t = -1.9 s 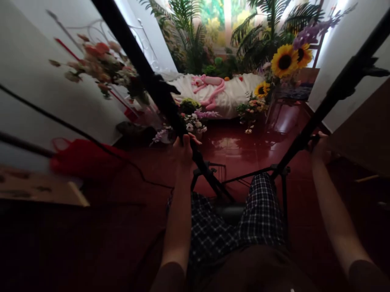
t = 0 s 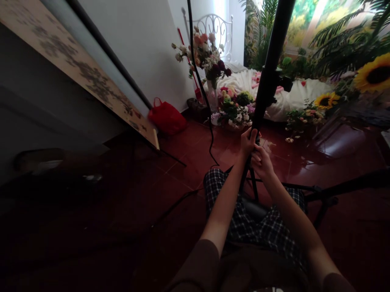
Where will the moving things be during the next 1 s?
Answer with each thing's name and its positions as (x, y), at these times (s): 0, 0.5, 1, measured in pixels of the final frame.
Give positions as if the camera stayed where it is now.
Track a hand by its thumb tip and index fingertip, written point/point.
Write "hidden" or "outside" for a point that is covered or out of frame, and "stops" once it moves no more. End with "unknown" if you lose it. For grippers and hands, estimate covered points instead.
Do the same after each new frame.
right hand: (255, 144)/(261, 153) (257, 154)/(267, 158) (253, 97)/(276, 67)

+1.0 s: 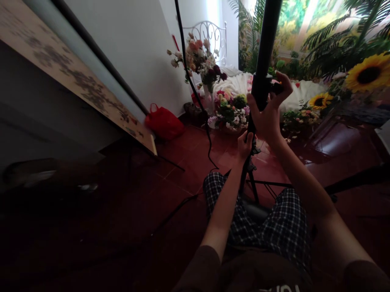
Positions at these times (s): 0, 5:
black light stand: (253, 122) (252, 136)
left hand: (251, 133)/(253, 140) (247, 170)/(246, 164)
right hand: (248, 101)/(269, 71) (303, 164)/(311, 171)

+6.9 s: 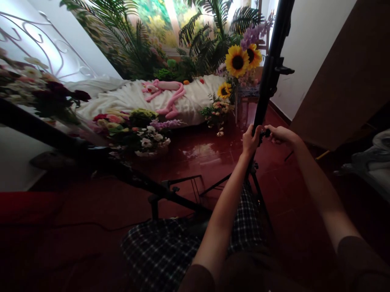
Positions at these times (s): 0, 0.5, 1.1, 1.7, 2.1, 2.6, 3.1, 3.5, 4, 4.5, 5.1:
left hand: (261, 125)/(259, 132) (261, 126)/(258, 133) (261, 126)/(259, 133) (261, 127)/(259, 133) (261, 127)/(259, 132) (261, 127)/(259, 133) (262, 126)/(259, 133) (261, 127)/(260, 132) (264, 128)/(261, 131) stops
right hand: (264, 126)/(267, 138) (264, 129)/(265, 135) (266, 136)/(267, 131) (266, 135)/(265, 135) (269, 132)/(269, 134) (263, 131)/(263, 130) (265, 143)/(266, 141) (266, 105)/(282, 86) (249, 92)/(257, 98) (250, 119)/(250, 122) (255, 130)/(258, 125)

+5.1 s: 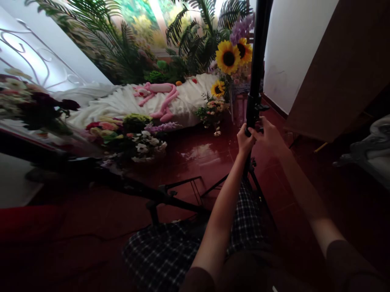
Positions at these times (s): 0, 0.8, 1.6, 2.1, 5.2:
black light stand: (251, 117) (251, 116) (251, 116) (252, 116) (230, 158)
black light stand: (113, 178) (113, 178) (113, 178) (113, 178) (87, 169)
left hand: (257, 128)/(253, 130) (259, 126)/(254, 131) (259, 126)/(254, 131) (259, 126)/(254, 131) (95, 183)/(126, 178)
right hand: (248, 128)/(252, 123) (258, 124)/(259, 127) (263, 121)/(262, 130) (257, 122)/(258, 132) (109, 187)/(137, 189)

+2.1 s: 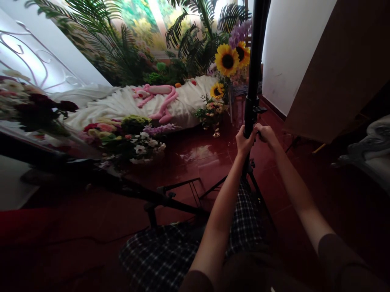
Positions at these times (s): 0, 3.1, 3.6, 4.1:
black light stand: (250, 118) (230, 158) stops
black light stand: (112, 181) (78, 174) (81, 175) (81, 176)
left hand: (257, 127)/(252, 132) (93, 185)/(124, 180) (95, 185)/(124, 178) (102, 186)/(125, 180)
right hand: (255, 123)/(257, 133) (107, 189)/(136, 190) (108, 192)/(145, 198) (106, 203)/(143, 197)

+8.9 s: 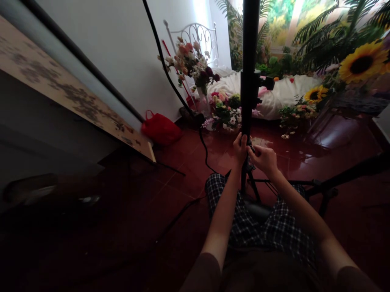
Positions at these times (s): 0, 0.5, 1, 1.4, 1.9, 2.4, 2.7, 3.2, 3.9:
black light stand: (356, 171) (356, 171) (356, 171) (356, 171) (356, 171) (356, 171) outside outside outside
black light stand: (246, 124) (246, 124) (245, 126) (246, 126) (246, 134) (248, 128) stops
left hand: (245, 135)/(248, 140) (245, 135)/(248, 139) (243, 136)/(248, 141) (243, 136)/(249, 141) (256, 177)/(253, 170) (359, 179)/(351, 164) outside/(381, 156) outside/(377, 163) outside/(375, 163)
right hand: (248, 148)/(254, 157) (248, 149)/(254, 157) (249, 150)/(252, 158) (247, 147)/(250, 159) (278, 189)/(280, 204) (363, 206)/(354, 216) (381, 214)/(370, 223) outside outside/(386, 168)

